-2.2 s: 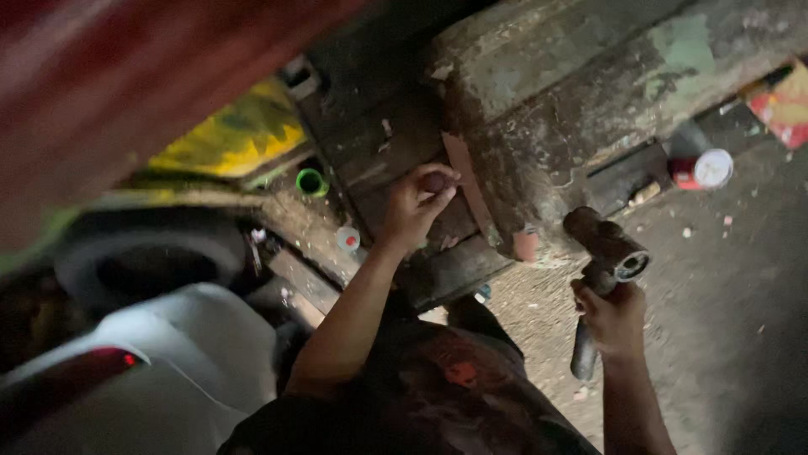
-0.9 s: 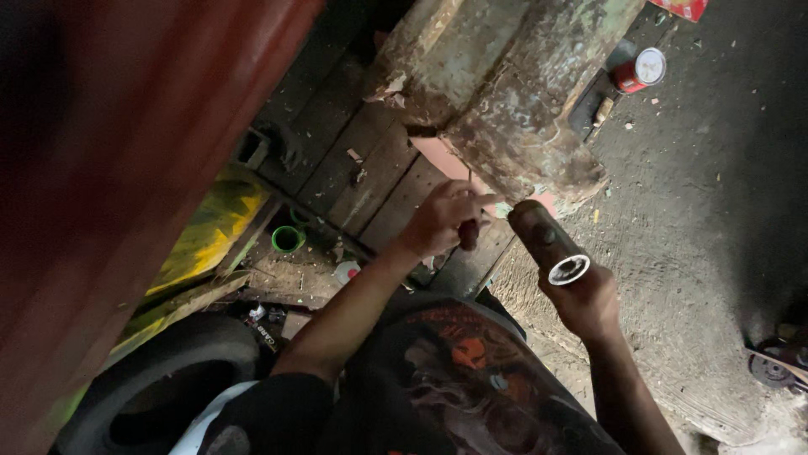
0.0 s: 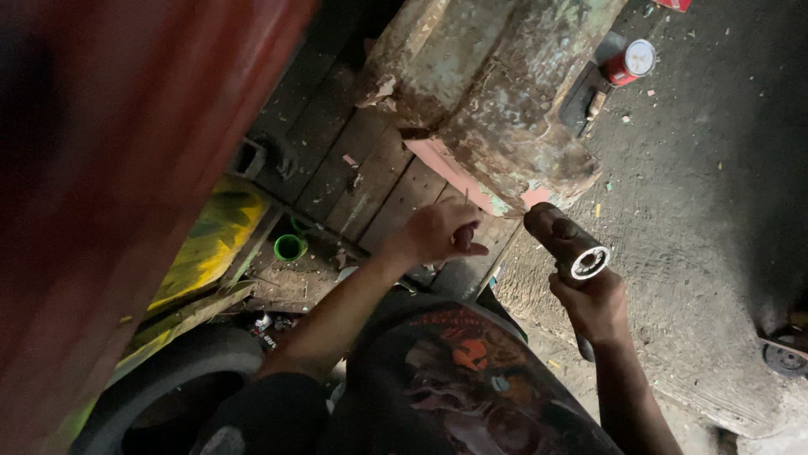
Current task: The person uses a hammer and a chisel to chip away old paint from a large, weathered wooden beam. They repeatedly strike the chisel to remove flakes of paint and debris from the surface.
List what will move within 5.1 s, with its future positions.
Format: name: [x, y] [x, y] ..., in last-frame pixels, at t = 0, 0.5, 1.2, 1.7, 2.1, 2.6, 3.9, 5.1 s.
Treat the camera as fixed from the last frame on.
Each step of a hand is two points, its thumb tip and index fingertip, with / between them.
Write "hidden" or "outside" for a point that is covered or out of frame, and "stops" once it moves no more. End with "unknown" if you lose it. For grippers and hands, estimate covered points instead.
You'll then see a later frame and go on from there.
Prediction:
metal-headed hammer: [569, 253] [580, 258] [583, 264] [578, 266] [567, 268] [586, 277] [557, 262] [513, 302]
thin chisel with dark red handle: [465, 225] [487, 232] [488, 230] [482, 232] [484, 226] [479, 224] [473, 216] [476, 214]
left hand: [486, 255]/[474, 224] [514, 272]/[499, 249] [524, 265]/[495, 251] [510, 261]/[493, 259] [507, 254]/[494, 244] [508, 268]/[498, 246] [497, 221]/[479, 224] [484, 233]/[484, 229]
right hand: [556, 278]/[565, 265] [562, 284]/[570, 276] [568, 290]/[574, 283] [562, 293]/[576, 271] [558, 301]/[570, 284] [572, 305]/[582, 287] [547, 289]/[558, 246] [510, 314]/[522, 284]

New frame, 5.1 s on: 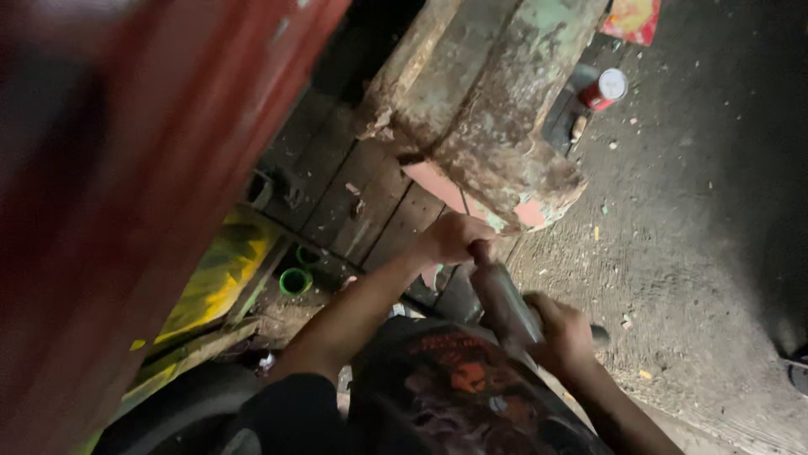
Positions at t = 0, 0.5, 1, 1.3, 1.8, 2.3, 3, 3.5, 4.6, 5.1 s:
metal-headed hammer: [515, 313] [560, 300] [610, 276] [594, 279] [579, 302] [534, 332] [525, 331] [519, 328] [521, 315] [547, 315]
thin chisel with dark red handle: [473, 231] [479, 244] [462, 246] [471, 252] [480, 257] [491, 257] stops
left hand: [483, 250]/[482, 245] [498, 269]/[482, 253] [480, 254]/[461, 251] [483, 255]/[476, 250] [490, 265]/[484, 264] [503, 270]/[500, 268] [511, 272]/[508, 265] [508, 267]/[501, 261] [511, 264]/[499, 261] [509, 265]/[505, 258]
right hand: [514, 325]/[522, 294] [554, 319]/[557, 305] [587, 294]/[600, 275] [576, 300]/[586, 291] [569, 322]/[570, 300] [526, 336]/[539, 316] [524, 346]/[535, 337] [523, 346]/[534, 324] [528, 337]/[536, 316] [540, 332]/[551, 318]

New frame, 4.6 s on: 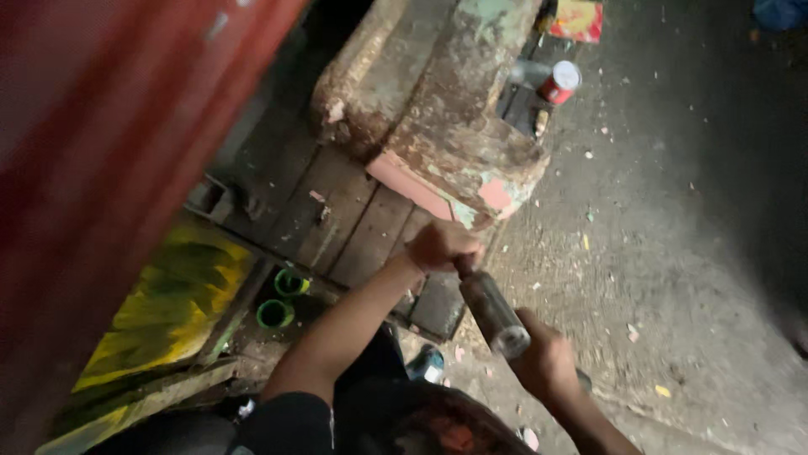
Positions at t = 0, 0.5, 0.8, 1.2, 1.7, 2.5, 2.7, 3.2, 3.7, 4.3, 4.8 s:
metal-headed hammer: [500, 317] [527, 313] [530, 336] [500, 305] [504, 304] [610, 311] [601, 300] [583, 305] [508, 289] [548, 320] [552, 326]
left hand: [480, 259]/[468, 257] [479, 261]/[474, 253] [482, 266]/[471, 256] [484, 261]/[473, 255] [485, 259]/[477, 253] [491, 253]/[471, 250] [487, 263]/[475, 263] [486, 263]/[465, 257] [487, 275]/[478, 266] [482, 253]/[466, 257] [475, 259]/[461, 259]
right hand: [510, 340]/[516, 316] [521, 333]/[532, 317] [524, 325]/[519, 306] [514, 329]/[521, 323] [519, 335]/[524, 328] [567, 320]/[575, 308] [570, 319]/[585, 293] [555, 321]/[567, 307] [511, 315]/[521, 303] [535, 347]/[544, 331] [536, 349]/[546, 338]

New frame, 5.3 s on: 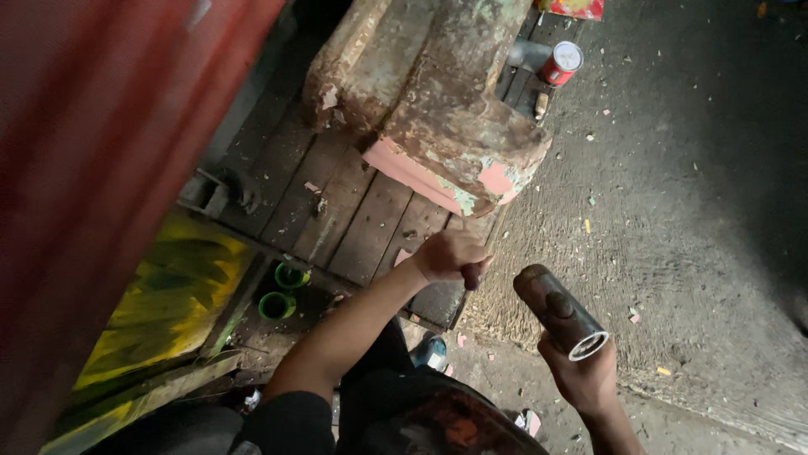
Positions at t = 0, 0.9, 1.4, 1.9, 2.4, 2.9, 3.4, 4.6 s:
metal-headed hammer: [562, 317] [559, 319] [559, 316] [561, 306] [568, 306] [604, 304] [661, 314] [725, 154]
thin chisel with dark red handle: [468, 259] [467, 251] [476, 238] [483, 248] [465, 194] [522, 141] [538, 153] [530, 147]
left hand: [489, 264]/[471, 263] [488, 252]/[468, 254] [500, 247]/[483, 242] [506, 251]/[485, 250] [489, 207]/[467, 209] [560, 144]/[528, 155] [567, 162]/[537, 166] [558, 149]/[539, 157]
right hand: [544, 339]/[554, 325] [545, 342]/[555, 321] [544, 345]/[552, 337] [541, 314]/[548, 301] [548, 324]/[559, 311] [579, 316]/[593, 301] [624, 324]/[641, 311] [686, 188]/[695, 145]

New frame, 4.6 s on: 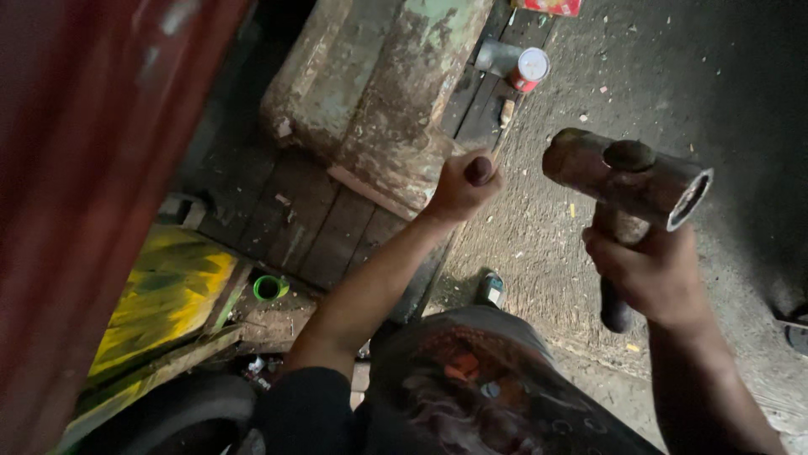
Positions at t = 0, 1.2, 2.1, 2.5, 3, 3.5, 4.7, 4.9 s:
metal-headed hammer: [624, 212] [597, 209] [626, 201] [629, 190] [625, 198] [593, 194] [595, 257] [595, 258]
thin chisel with dark red handle: [475, 172] [484, 187] [473, 165] [484, 174] [474, 195] [462, 179] [470, 249] [470, 248]
left hand: [501, 174]/[482, 183] [523, 192]/[513, 194] [494, 168]/[480, 175] [505, 174]/[493, 182] [496, 187]/[484, 195] [486, 182]/[468, 189] [505, 257]/[473, 261] [504, 257]/[471, 260]
right hand: [590, 239]/[600, 201] [578, 249]/[586, 225] [588, 231]/[598, 226] [595, 222]/[604, 218] [595, 223]/[609, 157] [563, 225]/[575, 204] [570, 283]/[584, 258] [566, 281]/[578, 258]

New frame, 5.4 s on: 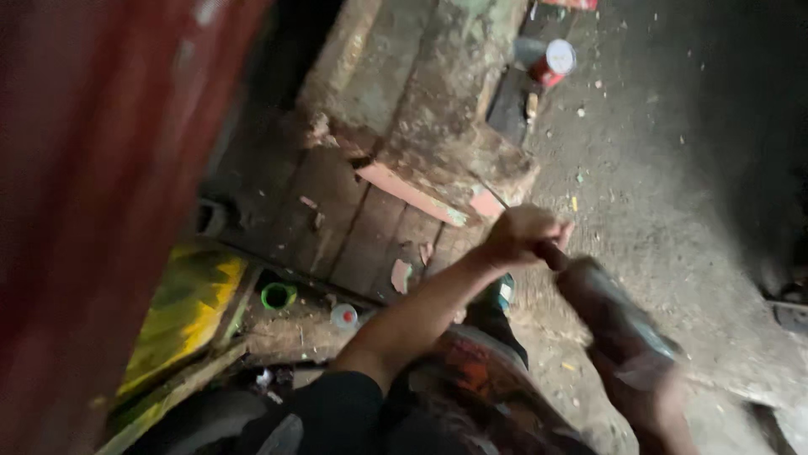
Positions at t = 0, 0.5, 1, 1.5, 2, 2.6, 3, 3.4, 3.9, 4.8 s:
metal-headed hammer: [619, 326] [652, 279] [650, 260] [750, 240] [730, 238] [721, 244] [661, 247] [709, 250] [709, 252] [683, 255]
thin chisel with dark red handle: [528, 230] [543, 221] [547, 205] [558, 193] [565, 202] [549, 210] [549, 206] [553, 192] [479, 167] [477, 167]
left hand: [571, 229]/[542, 239] [589, 225]/[561, 229] [592, 206]/[567, 203] [607, 201]/[572, 203] [613, 198]/[590, 198] [593, 210]/[573, 211] [594, 209]/[573, 211] [597, 186]/[573, 192] [509, 156]/[496, 177] [505, 152]/[488, 173]
right hand: [589, 350]/[600, 335] [627, 302]/[643, 278] [629, 295]/[647, 261] [685, 275]/[702, 280] [678, 272]/[689, 262] [665, 268]/[681, 261] [641, 276]/[654, 255] [661, 273]/[691, 220] [655, 273]/[668, 260] [636, 278]/[647, 268]

